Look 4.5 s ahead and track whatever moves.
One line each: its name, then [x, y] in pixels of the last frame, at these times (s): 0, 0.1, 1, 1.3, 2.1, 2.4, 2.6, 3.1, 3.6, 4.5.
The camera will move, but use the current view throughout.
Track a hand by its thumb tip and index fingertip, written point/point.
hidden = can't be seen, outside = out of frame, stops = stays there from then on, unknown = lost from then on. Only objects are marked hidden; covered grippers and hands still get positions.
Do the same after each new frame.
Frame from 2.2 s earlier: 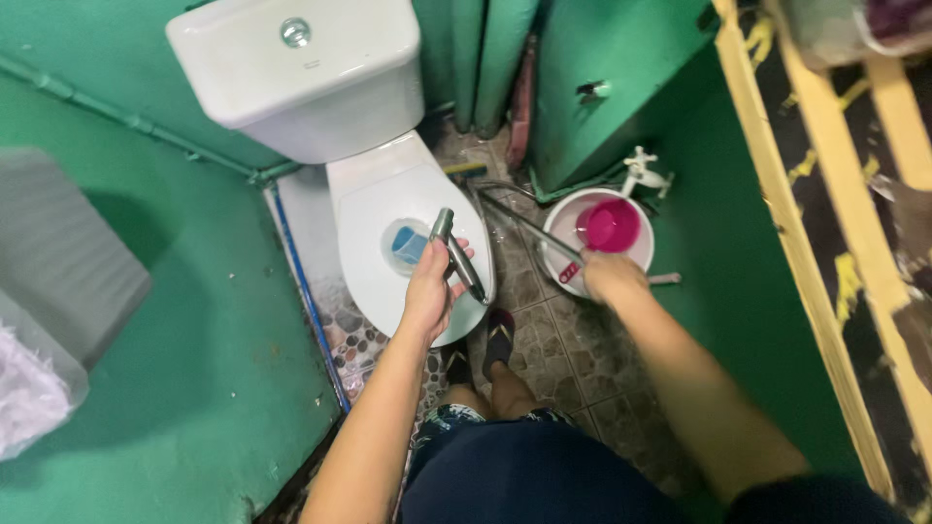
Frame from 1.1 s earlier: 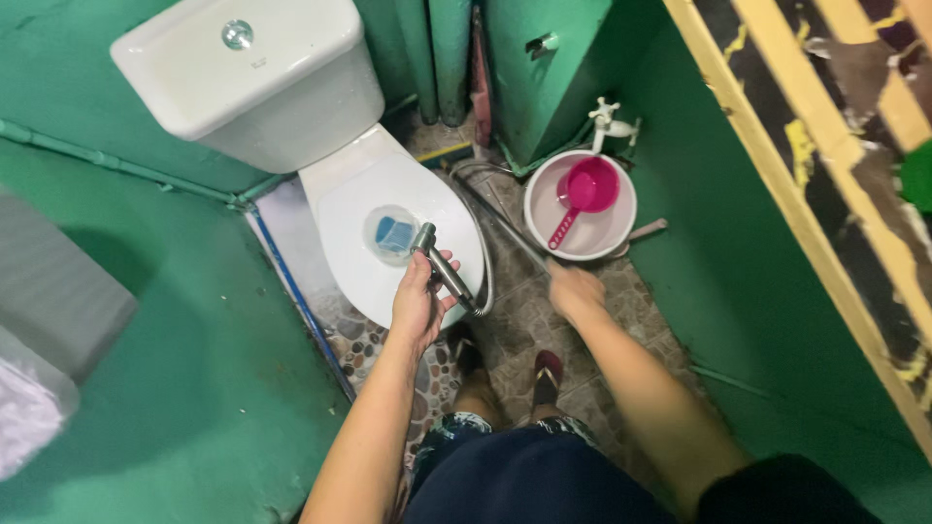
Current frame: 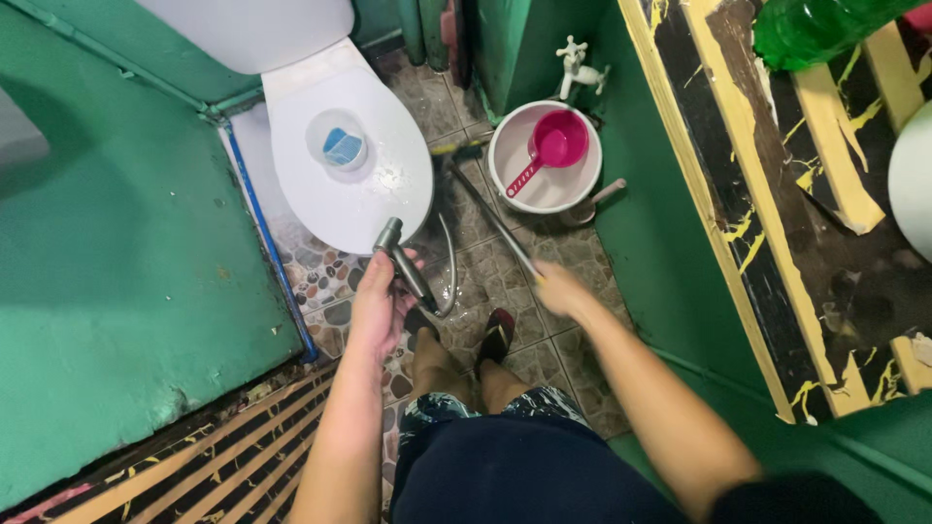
metal bidet sprayer with hose: [405, 266] [402, 266] [468, 286] [469, 279] [470, 269] [465, 267] [462, 258] [446, 253] [406, 246] [417, 259]
long floor brush with yellow grip: [499, 229] [519, 247] [520, 253] [522, 253] [520, 235] [521, 240] [501, 218] [521, 241] [450, 212] [524, 285]
left hand: [379, 254]/[406, 253] [377, 250]/[405, 253] [481, 290]/[472, 274] [478, 288]/[466, 265] [475, 278]/[463, 252] [472, 273]/[459, 250] [466, 268]/[453, 240] [453, 256]/[445, 238] [423, 258]/[420, 240] [415, 248]/[423, 253]
right hand: [540, 283]/[528, 264] [575, 314]/[565, 286] [564, 327]/[565, 298] [577, 333]/[573, 303] [575, 290]/[560, 266] [580, 294]/[565, 273] [542, 255]/[542, 258] [574, 284]/[566, 282] [418, 262]/[433, 249] [558, 325]/[558, 306]

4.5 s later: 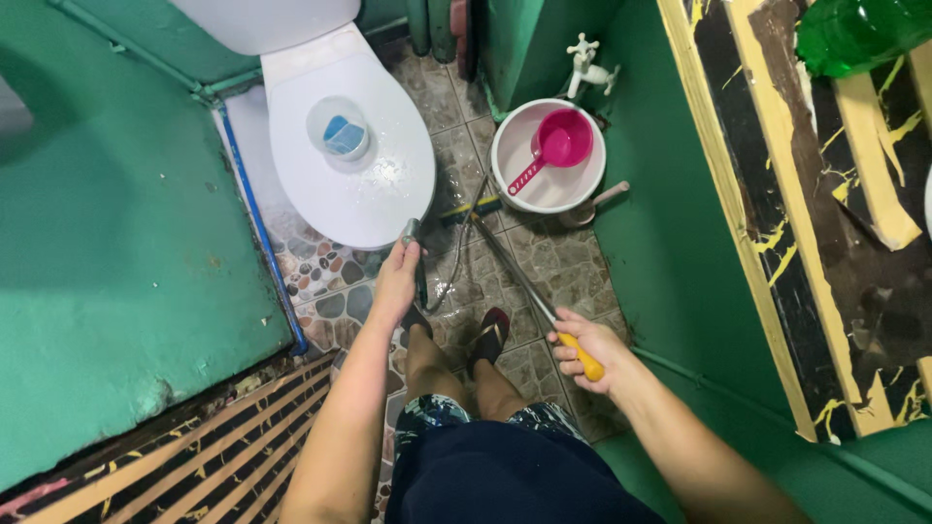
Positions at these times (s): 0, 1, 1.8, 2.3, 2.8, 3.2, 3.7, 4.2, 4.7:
metal bidet sprayer with hose: [415, 255] [430, 206] [425, 213] [424, 208] [423, 233] [429, 213] [439, 226] [410, 232] [381, 206]
long floor brush with yellow grip: [524, 284] [498, 222] [513, 243] [499, 180] [517, 243] [519, 226] [498, 200] [504, 277] [503, 253]
left hand: [414, 244]/[420, 248] [422, 196]/[427, 177] [418, 209]/[421, 192] [423, 206]/[423, 192] [415, 218]/[426, 210] [429, 208]/[427, 186] [437, 223]/[432, 200] [403, 219]/[404, 195] [366, 193]/[384, 180]
right hand: [559, 326]/[557, 307] [529, 252]/[524, 266] [544, 281]/[541, 292] [516, 213]/[517, 218] [545, 283]/[544, 292] [546, 264]/[542, 276] [517, 238]/[515, 249] [532, 321]/[530, 311] [531, 292]/[535, 291]

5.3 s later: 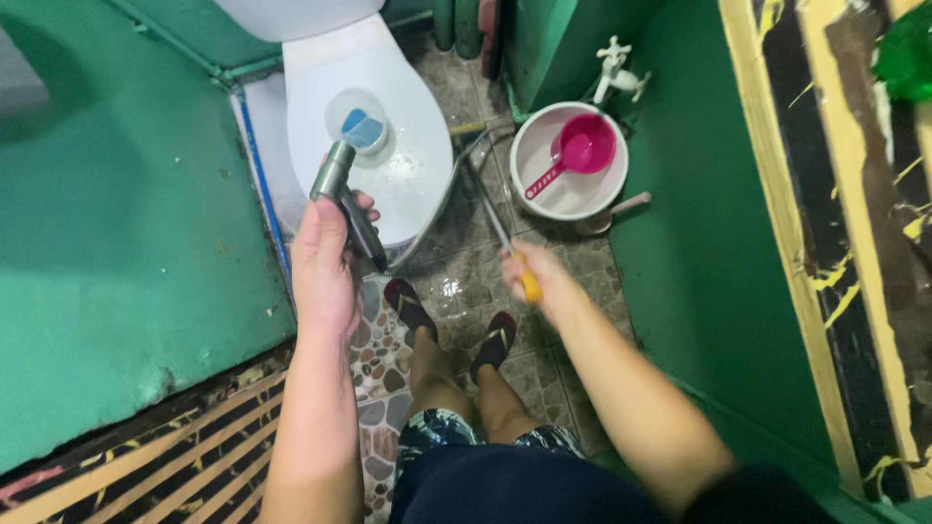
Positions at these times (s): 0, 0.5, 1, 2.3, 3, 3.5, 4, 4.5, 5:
metal bidet sprayer with hose: [351, 208] [372, 211] [385, 207] [391, 177] [411, 202] [434, 197] [407, 183] [431, 201] [403, 220]
long floor brush with yellow grip: [492, 215] [488, 219] [504, 274] [501, 263] [507, 264] [505, 254] [501, 195] [497, 218] [504, 271]
left hand: [323, 204]/[349, 182] [349, 204]/[364, 177] [360, 200]/[380, 178] [393, 162]/[378, 134] [407, 178]/[422, 182] [439, 194]/[425, 170] [402, 162]/[412, 156] [437, 194]/[424, 171] [398, 193]/[393, 170]
right hand: [515, 242]/[510, 253] [506, 253]/[504, 263] [521, 301]/[522, 300] [519, 296]/[524, 292] [530, 297]/[531, 303] [526, 296]/[530, 290] [524, 232]/[524, 233] [513, 256]/[512, 262] [531, 312]/[533, 315]

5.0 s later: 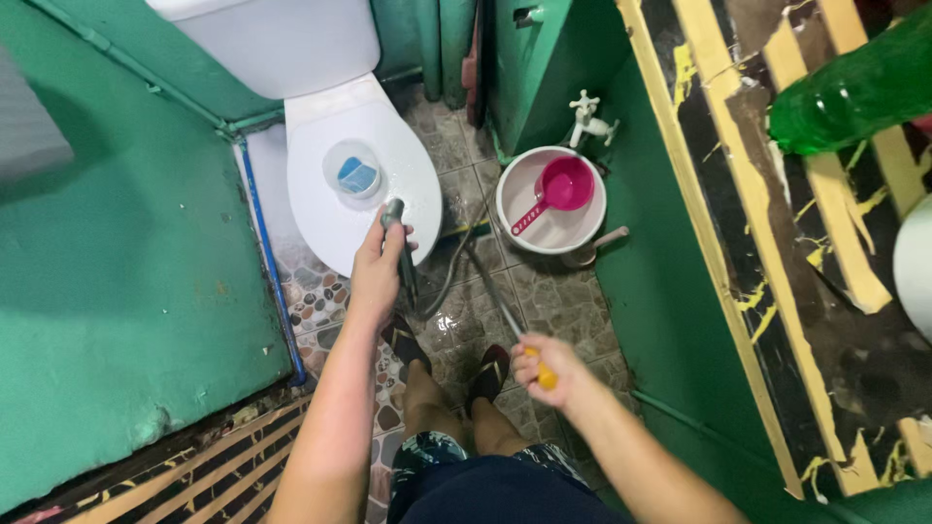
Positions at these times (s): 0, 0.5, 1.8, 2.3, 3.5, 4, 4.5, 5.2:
metal bidet sprayer with hose: [402, 250] [357, 259] [194, 241] [223, 213] [221, 157] [211, 168] [220, 176] [210, 178]
long floor brush with yellow grip: [498, 298] [485, 255] [262, 209] [256, 245] [211, 167] [277, 242] [234, 187] [279, 234]
left hand: [397, 226]/[392, 205] [343, 245]/[326, 221] [182, 227]/[194, 225] [214, 196]/[224, 199] [201, 133]/[210, 141] [188, 147]/[200, 151] [197, 153]/[210, 158] [188, 157]/[202, 162]
right hand: [525, 337]/[527, 340] [498, 287]/[499, 297] [291, 267]/[281, 269] [266, 288]/[268, 279] [236, 227]/[232, 229] [248, 220]/[243, 231] [258, 234]/[254, 237] [260, 221]/[257, 224]

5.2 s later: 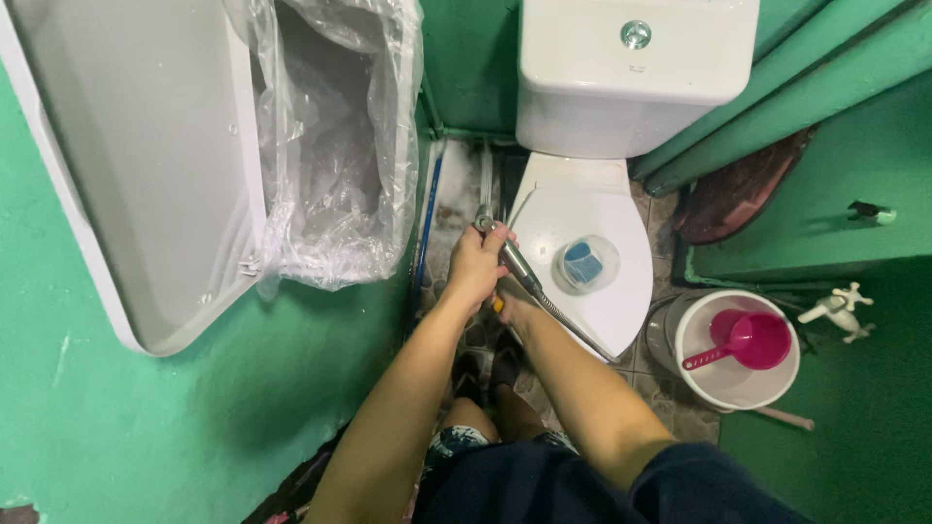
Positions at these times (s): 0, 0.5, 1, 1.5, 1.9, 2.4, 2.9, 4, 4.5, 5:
metal bidet sprayer with hose: [510, 255] [503, 258] [493, 266] [498, 258] [493, 270] [475, 304] [469, 288] [407, 302] [361, 312] [373, 324]
long floor brush with yellow grip: [495, 291] [490, 281] [484, 292] [478, 220] [483, 222] [466, 317] [452, 239] [459, 297] [457, 353] [449, 374]
left hand: [503, 229]/[504, 232] [493, 229]/[494, 232] [484, 239]/[485, 239] [488, 235]/[487, 233] [486, 250]/[483, 247] [473, 282]/[468, 274] [462, 265]/[464, 266] [393, 286]/[404, 287] [341, 294]/[351, 295] [361, 304]/[364, 303]
right hand: [483, 270]/[478, 270] [487, 325]/[493, 318] [484, 333]/[486, 322] [472, 292]/[465, 291] [477, 288]/[477, 287] [464, 363]/[468, 347] [440, 318]/[438, 311] [454, 355]/[455, 347] [439, 401]/[446, 401] [434, 440]/[440, 427]

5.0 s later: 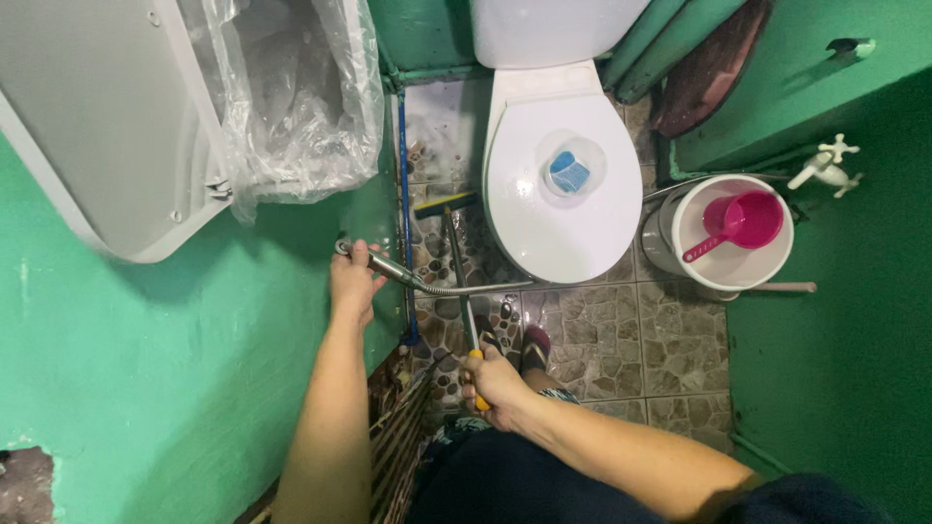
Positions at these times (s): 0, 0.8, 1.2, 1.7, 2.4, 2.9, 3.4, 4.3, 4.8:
metal bidet sprayer with hose: [377, 262] [417, 318] [409, 312] [454, 342] [455, 330] [461, 343] [469, 354] [530, 353] [497, 254]
long floor brush with yellow grip: [463, 294] [480, 324] [476, 254] [503, 334] [499, 292] [494, 302] [506, 335] [552, 372] [504, 278]
left hand: [361, 243]/[363, 244] [398, 304]/[399, 301] [388, 301]/[392, 299] [436, 332]/[439, 330] [434, 322]/[440, 319] [443, 334]/[447, 331] [449, 345]/[451, 343] [527, 342]/[518, 331] [489, 231]/[485, 230]
right hand: [462, 359]/[465, 348] [494, 382]/[491, 379] [479, 321]/[479, 322] [515, 392]/[514, 396] [510, 351]/[508, 355] [506, 355]/[508, 352] [527, 388]/[525, 372] [568, 415]/[567, 409] [504, 320]/[511, 308]

